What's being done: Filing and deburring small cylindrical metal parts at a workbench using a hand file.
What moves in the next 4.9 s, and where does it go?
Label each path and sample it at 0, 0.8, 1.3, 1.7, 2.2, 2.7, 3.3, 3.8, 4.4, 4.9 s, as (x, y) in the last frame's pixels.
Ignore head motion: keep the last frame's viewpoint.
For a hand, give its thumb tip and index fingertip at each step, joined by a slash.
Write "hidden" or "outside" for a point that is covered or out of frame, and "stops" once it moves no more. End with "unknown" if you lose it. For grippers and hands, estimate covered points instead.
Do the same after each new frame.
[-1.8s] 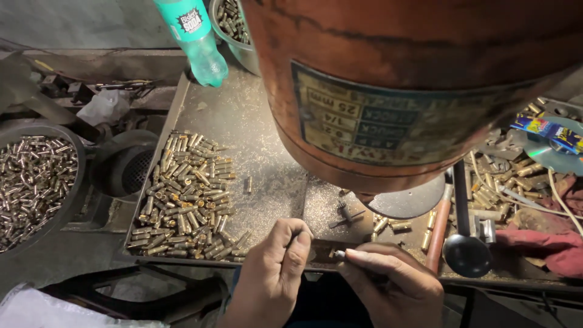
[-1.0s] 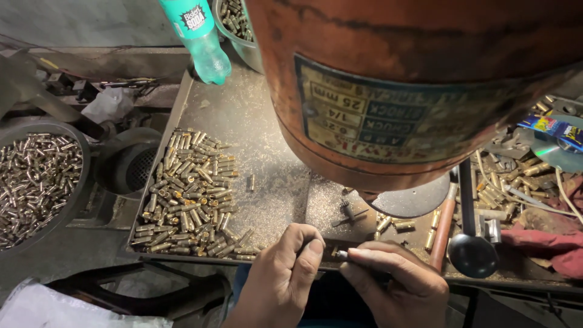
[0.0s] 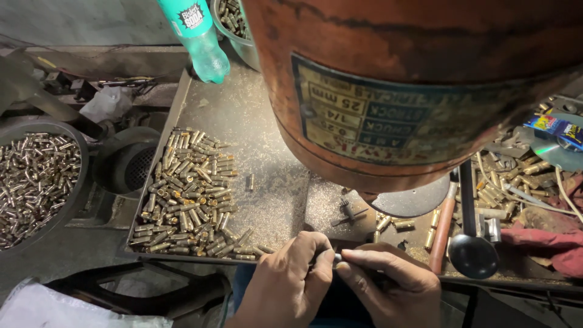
small cylindrical metal piece with silver tip: (340, 258) (385, 232) hidden hidden hidden (342, 231) (342, 231) (340, 233) (342, 235) (335, 238)
left hand: (327, 254)/(322, 247) (317, 241)/(326, 223) (317, 221)/(332, 229) (315, 219)/(325, 229) (313, 217)/(324, 232) (313, 221)/(321, 237) (317, 221)/(324, 237) (318, 222)/(321, 240) (317, 223)/(325, 240) (314, 221)/(334, 226)
right hand: (344, 270)/(347, 252) (380, 242)/(395, 228) (364, 236)/(379, 222) (353, 239)/(362, 220) (348, 240)/(358, 221) (344, 245)/(355, 224) (342, 247)/(352, 223) (341, 249)/(350, 227) (345, 250)/(351, 229) (351, 247)/(340, 239)

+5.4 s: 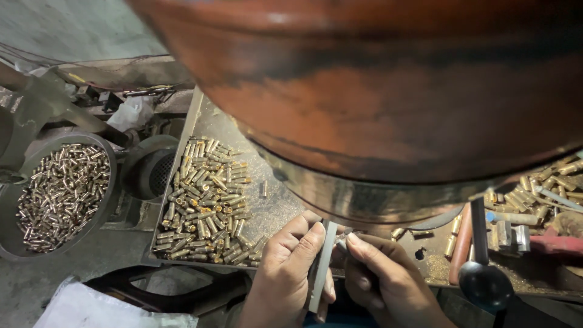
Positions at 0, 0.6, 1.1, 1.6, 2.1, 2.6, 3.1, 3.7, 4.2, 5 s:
small cylindrical metal piece with silver tip: (343, 244) (341, 245) (342, 247) (341, 247) (343, 248) (345, 248) (348, 246) (350, 247) (352, 248) (354, 240)
left hand: (317, 231)/(334, 234) (316, 229)/(336, 235) (319, 228)/(341, 231) (319, 230)/(340, 231) (320, 231)/(344, 229) (323, 230)/(348, 227) (325, 227)/(348, 214) (328, 227)/(353, 215) (330, 227)/(355, 215) (328, 227)/(350, 216)
right hand: (358, 239)/(338, 254) (354, 249)/(341, 245) (351, 255)/(345, 242) (351, 257)/(346, 242) (351, 257)/(350, 244) (353, 257)/(351, 244) (356, 256)/(354, 237) (355, 258)/(356, 241) (357, 257)/(356, 242) (371, 237)/(355, 251)

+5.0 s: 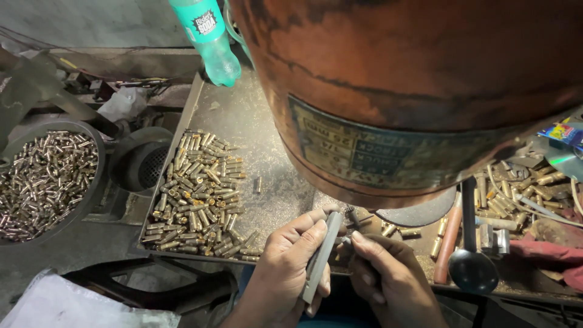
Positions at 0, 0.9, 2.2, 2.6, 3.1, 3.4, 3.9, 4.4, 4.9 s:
right hand: (362, 239)/(346, 252) (346, 258)/(344, 239) (349, 258)/(346, 240) (349, 256)/(344, 240) (354, 245)/(336, 256) (352, 252)/(342, 247) (344, 261)/(345, 241) (345, 259)/(348, 239) (344, 259)/(343, 240)

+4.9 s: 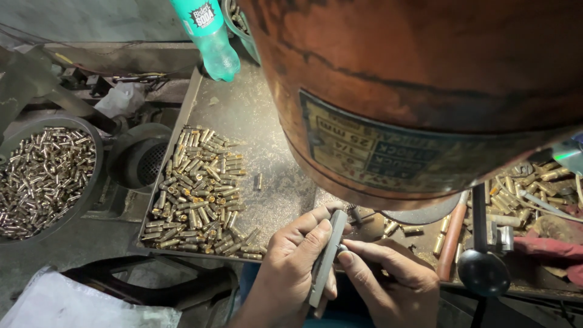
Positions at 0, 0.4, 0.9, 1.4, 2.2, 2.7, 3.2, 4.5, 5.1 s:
left hand: (324, 226)/(346, 215) (325, 228)/(348, 216) (329, 231)/(350, 221) (328, 230)/(351, 222) (330, 230)/(353, 224) (330, 231)/(351, 222) (331, 230)/(355, 224) (330, 231)/(352, 219) (332, 231)/(354, 223)

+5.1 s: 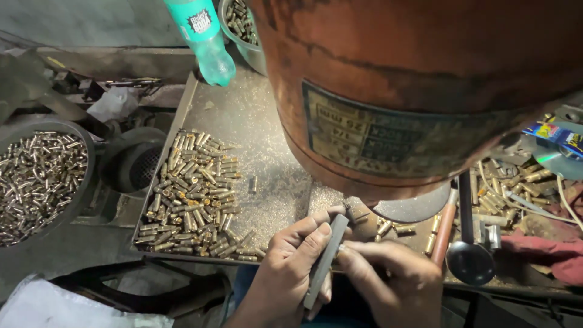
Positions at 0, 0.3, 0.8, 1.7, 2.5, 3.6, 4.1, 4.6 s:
flat gray hand file: (325, 261) (325, 262) (313, 259) hidden hidden hidden hidden hidden
small cylindrical metal piece with silver tip: (342, 248) (338, 257) (347, 261) (349, 265) (347, 258) (337, 248) (331, 250) (331, 253)
left hand: (324, 231)/(346, 224) (324, 232)/(345, 219) (311, 226)/(329, 215) (320, 263)/(324, 253) (302, 241)/(305, 239) (310, 242)/(317, 233) (322, 255)/(319, 251) (315, 249)/(313, 246)
right hand: (344, 263)/(343, 250) (346, 265)/(345, 253) (352, 269)/(356, 250) (351, 278)/(362, 262) (346, 273)/(357, 256) (349, 252)/(338, 251) (338, 259)/(333, 247) (336, 268)/(337, 250)

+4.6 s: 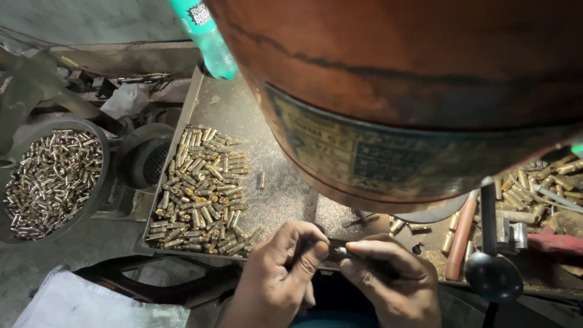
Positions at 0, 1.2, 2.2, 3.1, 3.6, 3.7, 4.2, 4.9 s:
flat gray hand file: hidden (303, 266) (326, 262) (326, 261) (331, 246) stops
small cylindrical metal piece with silver tip: (343, 251) (342, 257) (339, 255) (343, 256) (347, 235) (347, 234) (346, 237) (346, 241)
left hand: (325, 248)/(323, 245) (300, 224)/(317, 217) (322, 222)/(337, 215) (322, 217)/(338, 215) (332, 200)/(347, 201) (331, 200)/(345, 200) (327, 202)/(342, 199) (325, 202)/(341, 201)
right hand: (348, 267)/(348, 248) (348, 271)/(348, 252) (346, 267)/(342, 251) (347, 267)/(346, 249) (358, 241)/(353, 234) (356, 241)/(353, 234) (356, 245)/(351, 233) (349, 259)/(352, 242)

